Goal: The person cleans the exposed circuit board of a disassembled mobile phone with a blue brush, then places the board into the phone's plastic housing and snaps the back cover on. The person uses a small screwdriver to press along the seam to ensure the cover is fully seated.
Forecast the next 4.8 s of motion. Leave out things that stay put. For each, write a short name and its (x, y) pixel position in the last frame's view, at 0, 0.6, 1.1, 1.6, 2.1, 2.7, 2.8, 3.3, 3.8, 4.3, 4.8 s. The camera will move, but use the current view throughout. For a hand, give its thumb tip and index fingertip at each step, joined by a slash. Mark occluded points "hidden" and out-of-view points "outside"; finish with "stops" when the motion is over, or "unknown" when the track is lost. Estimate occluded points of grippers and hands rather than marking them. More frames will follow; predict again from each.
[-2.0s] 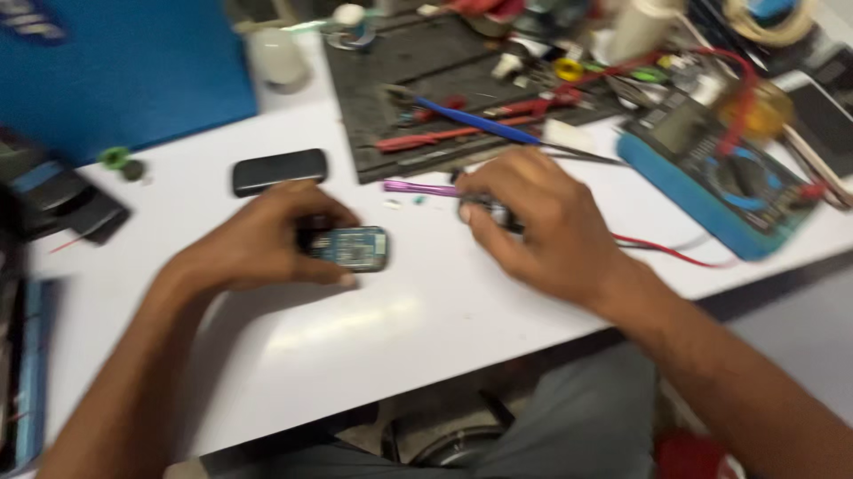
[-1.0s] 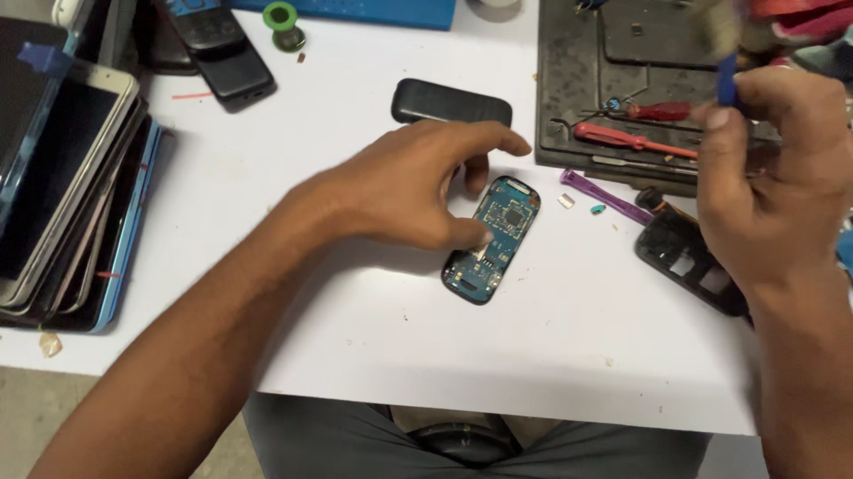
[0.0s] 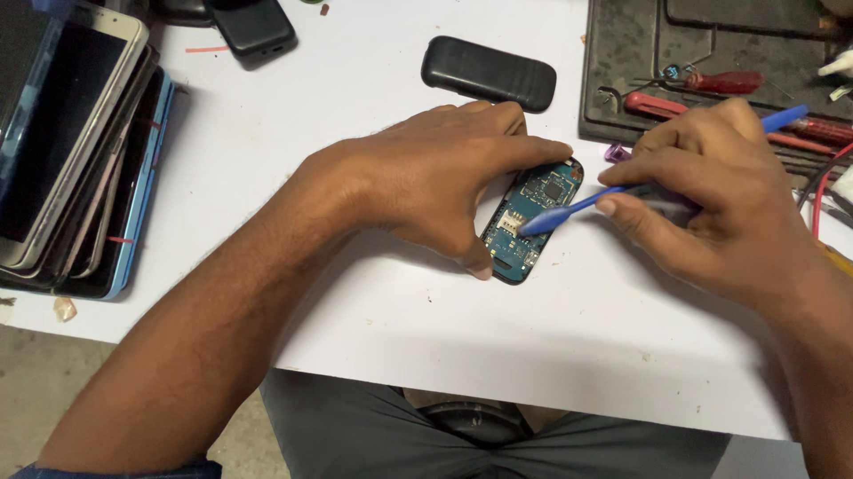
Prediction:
phone body with exposed blue circuit board: (532, 220) (535, 220) (534, 221) (533, 224) (531, 225) (511, 224) (511, 224) (510, 227) (510, 228) (514, 219) (509, 218)
blue brush: (662, 173) (660, 187) (641, 192) (659, 166) (653, 181) (692, 163) (658, 186) (678, 167) (676, 174) (729, 124) (661, 176)
left hand: (474, 284)/(556, 161) (475, 287)/(558, 161) (475, 288)/(559, 156) (471, 289)/(559, 161) (469, 291)/(560, 161) (479, 251)/(532, 154) (476, 252)/(531, 155) (474, 259)/(534, 157) (472, 258)/(536, 161) (506, 254)/(516, 163) (477, 234)/(515, 192)
right hand: (601, 218)/(609, 180) (598, 236)/(605, 199) (576, 234)/(593, 201) (587, 206)/(612, 182) (588, 216)/(618, 192) (616, 197)/(647, 173) (596, 223)/(624, 193) (601, 195)/(635, 174) (596, 205)/(634, 176) (681, 135)/(712, 130) (608, 201)/(636, 187)

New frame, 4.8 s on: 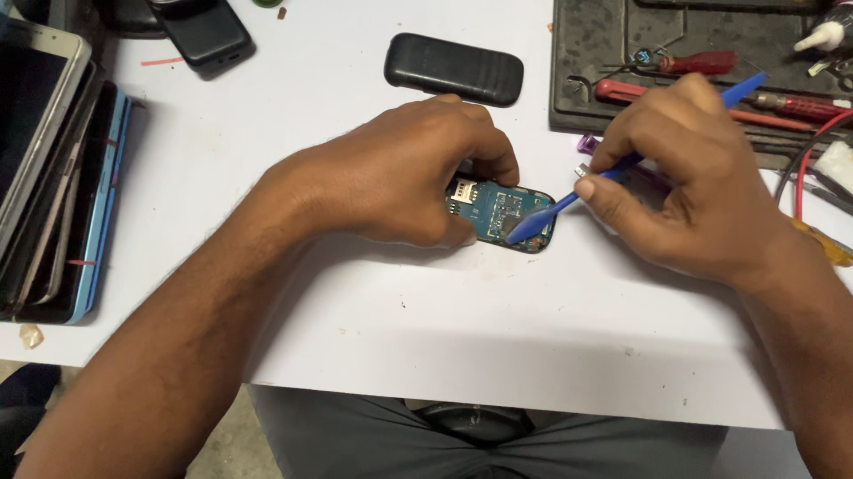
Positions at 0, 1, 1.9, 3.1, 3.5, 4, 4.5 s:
blue brush: (634, 160) (625, 168) (636, 162) (699, 117) (750, 97) (689, 116) (626, 128)
left hand: (456, 232)/(491, 187) (456, 231)/(497, 191) (456, 236)/(510, 163) (453, 237)/(493, 165) (481, 250)/(491, 129) (450, 211)/(483, 130) (460, 215)/(483, 92)
right hand: (586, 189)/(612, 173) (569, 207)/(601, 177) (580, 196)/(611, 173) (669, 127)/(697, 130) (698, 107)/(711, 111) (659, 116)/(663, 99) (599, 137)/(596, 120)

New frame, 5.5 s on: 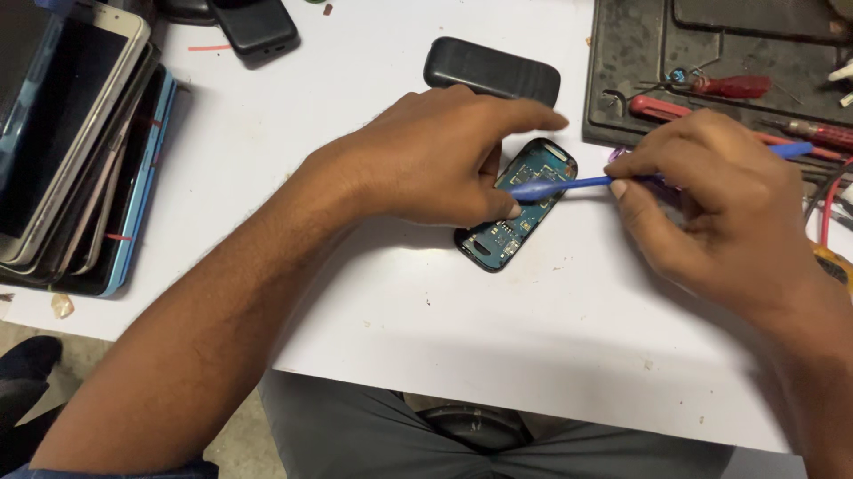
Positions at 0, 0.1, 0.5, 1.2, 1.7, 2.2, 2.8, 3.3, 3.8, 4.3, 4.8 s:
phone body with exposed blue circuit board: (516, 205) (517, 209) (524, 209) (525, 206) (527, 204) (533, 207) (533, 205) (533, 205) (533, 205) (531, 206) (522, 205)
blue brush: (660, 173) (666, 164) (669, 158) (628, 180) (636, 193) (664, 196) (640, 196) (656, 200) (667, 188) (697, 160) (702, 145)
left hand: (500, 216)/(548, 123) (496, 221)/(541, 141) (475, 274)/(544, 141) (472, 273)/(539, 135) (468, 277)/(536, 132) (481, 271)/(539, 134) (478, 270)/(532, 138) (478, 269)/(532, 138) (476, 266)/(530, 138) (470, 265)/(532, 140) (495, 249)/(530, 126)
right hand: (628, 186)/(627, 166) (629, 175)/(630, 158) (627, 171)/(628, 155) (596, 197)/(590, 180) (605, 212)/(600, 191) (630, 217)/(628, 194) (613, 225)/(608, 203) (627, 226)/(620, 207) (635, 212)/(636, 191) (655, 182)/(663, 163) (667, 154)/(690, 136)

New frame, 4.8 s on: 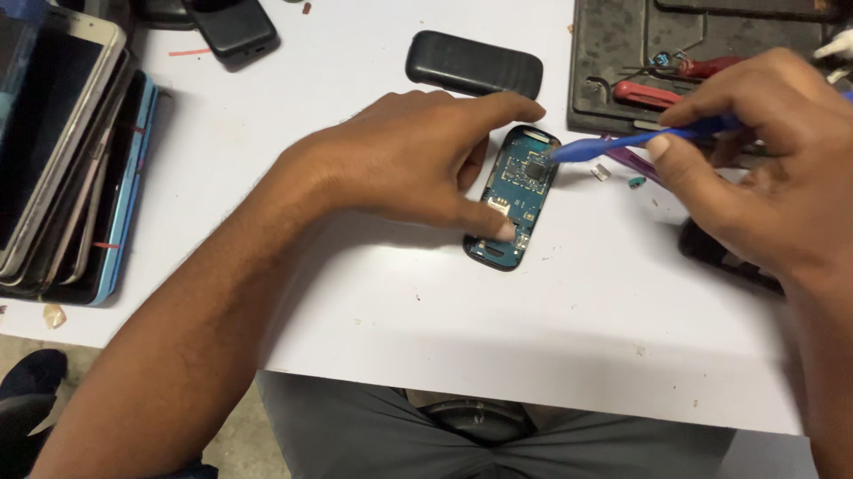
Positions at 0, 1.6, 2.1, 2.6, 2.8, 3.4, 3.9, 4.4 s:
phone body with exposed blue circuit board: (513, 197) hidden hidden (506, 187) (498, 195) (490, 143) (511, 97) (494, 109)
blue brush: (693, 129) hidden hidden (599, 151) (690, 97) (782, 60) (710, 135) (625, 220)

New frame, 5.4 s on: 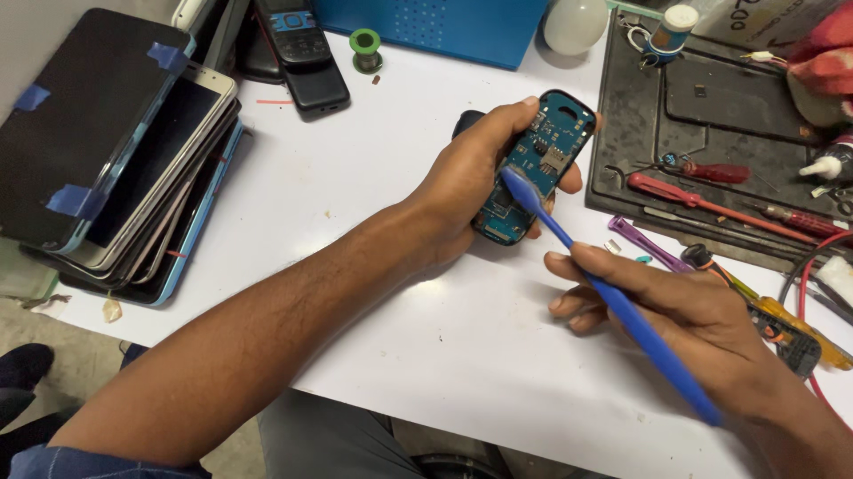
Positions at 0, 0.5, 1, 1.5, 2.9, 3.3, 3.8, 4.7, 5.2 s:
phone body with exposed blue circuit board: (534, 168) (538, 192) (537, 196) (541, 203) (530, 194) (528, 190) (514, 169) (505, 155) (522, 180)
blue brush: (610, 294) (619, 256) (618, 259) (629, 254) (611, 279) (606, 287) (607, 286) (621, 266) (603, 273)
left hand: (527, 102)/(582, 131) (553, 120)/(607, 123) (540, 107)/(607, 133) (543, 108)/(614, 137) (529, 105)/(594, 127) (523, 100)/(590, 122) (498, 81)/(566, 97) (486, 71)/(554, 84) (513, 85)/(582, 108)
right hand: (614, 305)/(578, 248) (619, 259)/(609, 233) (603, 262)/(597, 242) (614, 254)/(613, 235) (593, 280)/(586, 255) (587, 290)/(580, 267) (590, 294)/(584, 270) (606, 273)/(604, 247) (590, 281)/(584, 256)

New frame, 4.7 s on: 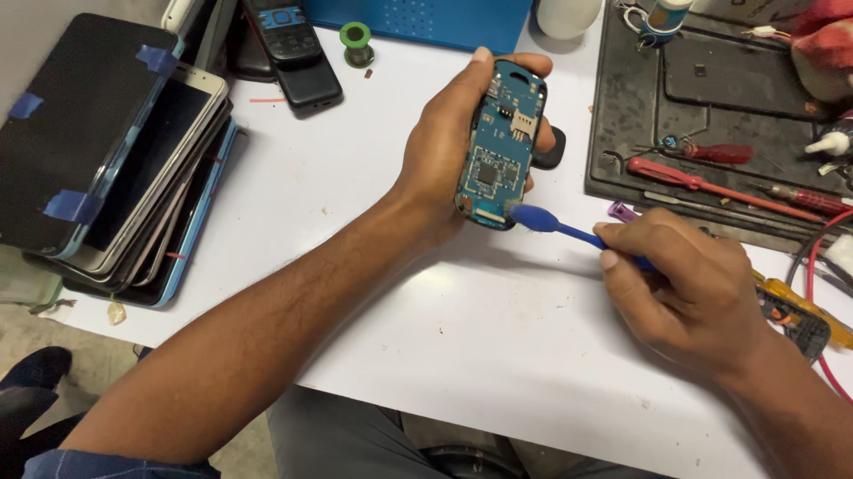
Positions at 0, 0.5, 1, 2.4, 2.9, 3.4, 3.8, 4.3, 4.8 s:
phone body with exposed blue circuit board: (501, 144) (519, 168) (523, 182) (524, 178) (523, 178) (513, 169) stops
blue brush: (621, 251) (603, 259) (599, 259) (598, 269) (635, 230) (607, 268) (603, 270) (617, 249) (617, 253)
left hand: (478, 58)/(548, 69) (506, 72)/(577, 92) (514, 85)/(581, 120) (519, 82)/(586, 111) (520, 81)/(590, 111) (501, 72)/(573, 93) (495, 68)/(570, 89) (499, 71)/(574, 90) (491, 62)/(569, 79)
right hand: (607, 259)/(603, 233) (591, 268)/(584, 242) (582, 270)/(572, 240) (580, 278)/(573, 253) (617, 231)/(618, 210) (590, 272)/(585, 246) (587, 274)/(584, 249) (598, 249)/(604, 224) (595, 260)/(600, 234)

